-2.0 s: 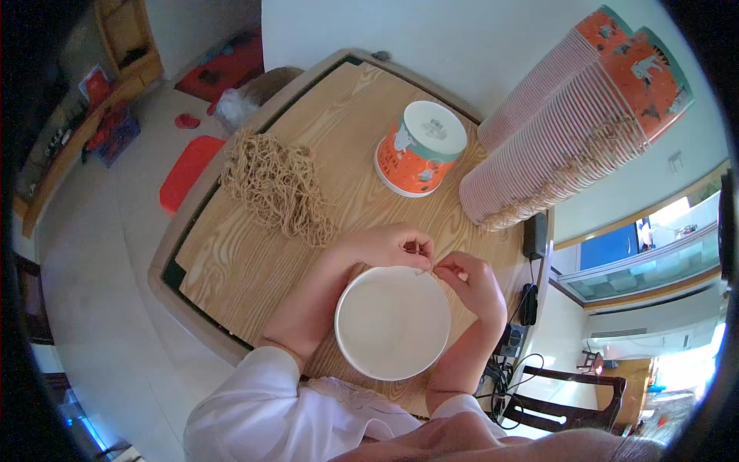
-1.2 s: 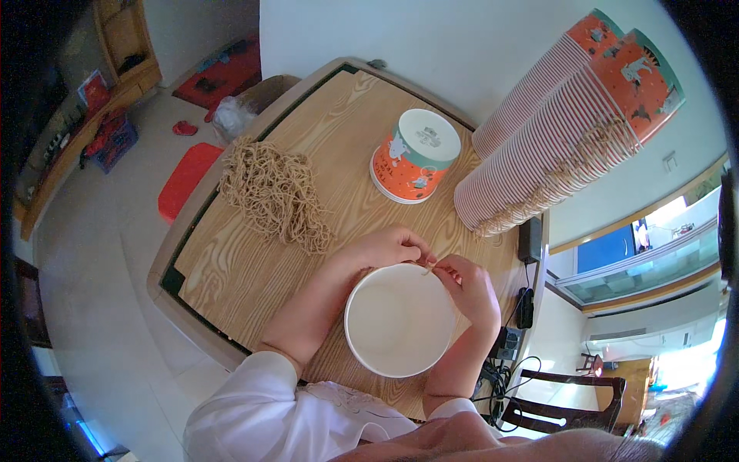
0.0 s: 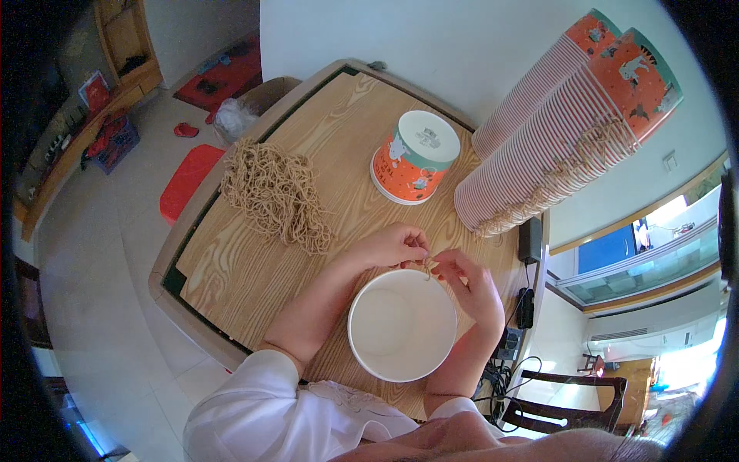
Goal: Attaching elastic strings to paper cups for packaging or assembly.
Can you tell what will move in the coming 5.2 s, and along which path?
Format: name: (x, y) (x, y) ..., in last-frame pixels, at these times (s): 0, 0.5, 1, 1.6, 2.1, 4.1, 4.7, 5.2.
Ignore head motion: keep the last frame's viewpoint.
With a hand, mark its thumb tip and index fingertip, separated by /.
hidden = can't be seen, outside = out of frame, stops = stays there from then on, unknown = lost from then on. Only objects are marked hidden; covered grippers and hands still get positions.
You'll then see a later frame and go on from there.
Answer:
orange paper cup with white interior: (402, 325) (402, 327) (404, 327) (415, 331) (421, 332) (420, 332) stops
left hand: (426, 255)/(425, 254) (416, 258)/(419, 254) (412, 265)/(415, 263) (425, 264)/(427, 261) (426, 264)/(427, 262) (428, 262)/(429, 263) (421, 256)/(421, 256) (421, 257)/(420, 254)
right hand: (445, 268)/(442, 264) (435, 277)/(432, 275) (439, 278)/(435, 275) (427, 270)/(433, 258) (434, 267)/(439, 262) (439, 276)/(441, 269) (439, 289)/(438, 273) (437, 288)/(436, 281)

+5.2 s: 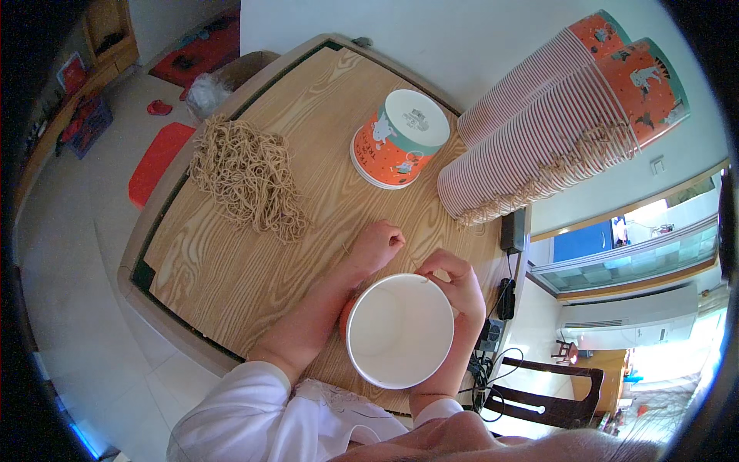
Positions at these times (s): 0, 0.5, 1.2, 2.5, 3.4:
orange paper cup with white interior: (398, 330) (393, 338) (381, 269) (375, 280) (350, 266)
single piece of tan twine: (412, 261) (418, 272) (398, 290) (388, 280) (350, 273)
left hand: (401, 245)/(400, 242) (398, 243)/(398, 241) (328, 217)/(355, 160) (415, 230)/(418, 202) (349, 232)/(347, 225)
right hand: (420, 280)/(420, 273) (430, 282)/(428, 263) (422, 312)/(420, 305) (418, 232)/(420, 225) (398, 237)/(398, 222)

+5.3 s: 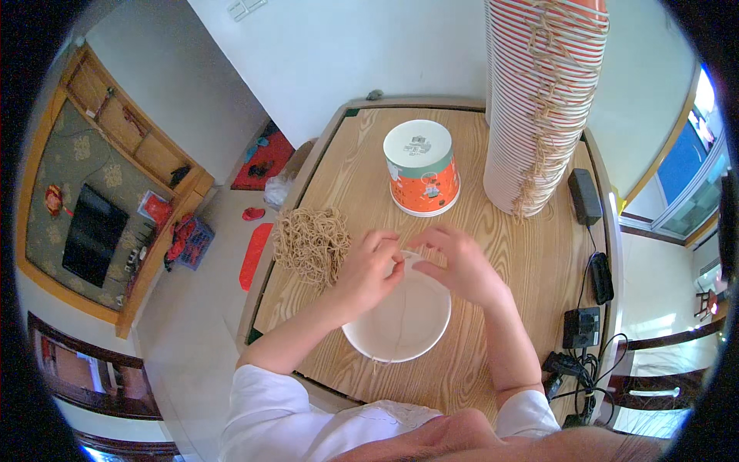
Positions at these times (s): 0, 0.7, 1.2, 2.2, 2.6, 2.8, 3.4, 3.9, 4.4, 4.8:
orange paper cup with white interior: (397, 310) (397, 311) (397, 310) (398, 309) (397, 310) (395, 312) (388, 310) (372, 316) (360, 326) (349, 354)
single piece of tan twine: (404, 310) (407, 309) (401, 310) (408, 308) (405, 308) (405, 311) (405, 310) (390, 316) (381, 329) (371, 355)
left hand: (395, 267)/(394, 262) (404, 265)/(403, 260) (402, 265)/(400, 260) (402, 268)/(397, 265) (400, 266)/(398, 265) (400, 267)/(398, 265) (393, 272)/(389, 268) (396, 279)/(393, 274) (388, 290)/(383, 287) (377, 319)/(369, 316)
right hand: (420, 256)/(421, 246) (422, 260)/(426, 257) (424, 265)/(424, 252) (430, 248)/(432, 246) (427, 253)/(423, 251) (422, 258)/(416, 253) (418, 246)/(418, 245) (412, 269)/(406, 263) (398, 282)/(393, 278) (386, 299)/(383, 297)

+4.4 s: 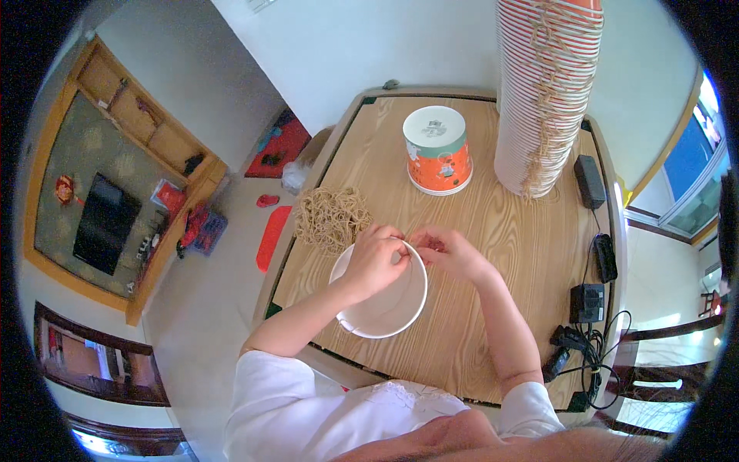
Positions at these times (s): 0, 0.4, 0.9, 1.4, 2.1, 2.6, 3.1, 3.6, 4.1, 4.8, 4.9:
orange paper cup with white interior: (380, 293) (370, 320) (373, 315) (373, 311) (367, 324) stops
single piece of tan twine: (400, 297) (389, 323) (387, 317) (381, 315) (377, 327) (372, 332) (373, 329) (371, 326) (372, 322) (381, 310) (382, 309)
left hand: (407, 260)/(402, 257) (396, 287)/(388, 284) (389, 281)/(383, 276) (387, 282)/(384, 280) (379, 291)/(375, 290) (374, 294)/(369, 294) (377, 286)/(370, 287) (374, 292)/(367, 291) (379, 280)/(367, 276) (404, 272)/(403, 267) (403, 273)/(402, 268)
right hand: (417, 251)/(412, 248) (404, 268)/(402, 267) (418, 252)/(415, 249) (431, 255)/(431, 249) (411, 277)/(410, 271) (419, 274)/(412, 265) (399, 287)/(393, 281) (406, 280)/(400, 277) (427, 262)/(422, 257) (421, 270)/(416, 259) (425, 266)/(423, 256)

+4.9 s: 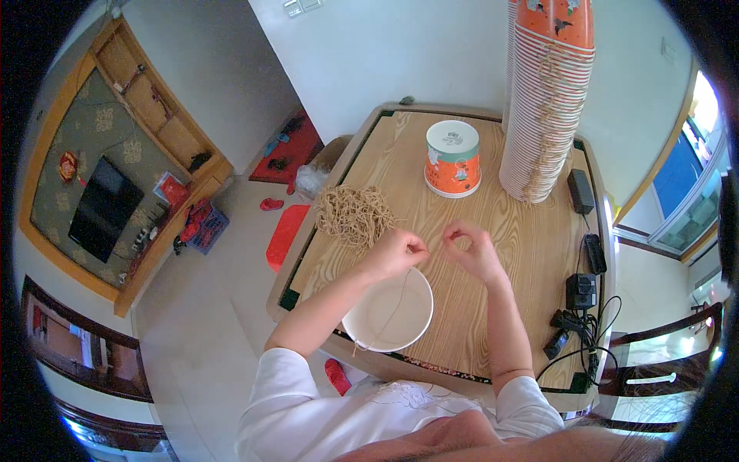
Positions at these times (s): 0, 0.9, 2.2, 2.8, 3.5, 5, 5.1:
single piece of tan twine: (404, 289) (405, 290) (407, 288) (407, 289) (406, 290) (359, 288) (359, 288)
left hand: (425, 256)/(423, 253) (424, 254)/(419, 254) (419, 253)/(416, 251) (416, 251)/(412, 249) (419, 256)/(415, 255) (398, 267)/(396, 262) (398, 271)/(395, 266)
right hand: (445, 249)/(444, 241) (437, 255)/(433, 244) (442, 248)/(440, 240) (454, 242)/(454, 232) (438, 251)/(441, 257) (421, 265)/(424, 259) (421, 266)/(425, 260)

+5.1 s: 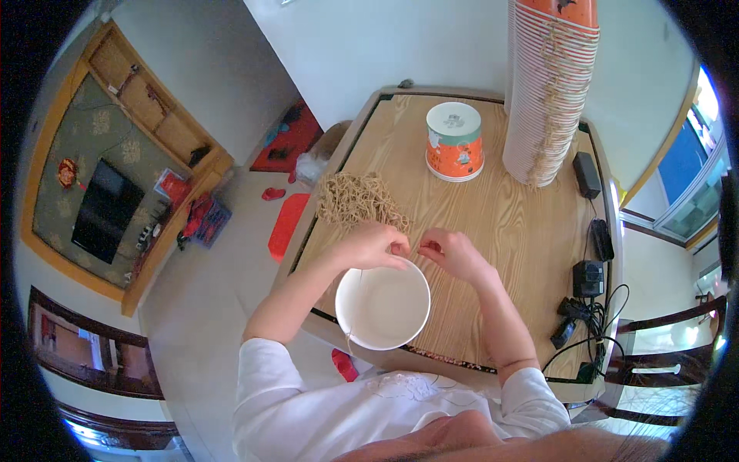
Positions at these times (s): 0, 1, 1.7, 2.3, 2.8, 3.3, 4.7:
orange paper cup with white interior: (383, 304) (398, 320) (401, 322) (403, 318) (404, 318) (403, 318) (409, 327)
single piece of tan twine: (360, 278) (382, 299) (394, 308) (404, 307) (404, 305) (404, 303) (401, 315)
left hand: (400, 260)/(397, 254) (397, 267)/(405, 268) (402, 266)/(406, 267) (401, 259)/(407, 252) (407, 263)/(407, 260) (406, 260)/(408, 258) (391, 291)/(393, 277)
right hand: (424, 254)/(427, 248) (418, 266)/(418, 261) (415, 272)/(413, 263) (418, 264)/(416, 257) (417, 263)/(418, 255) (417, 264)/(414, 256) (409, 302)/(411, 294)

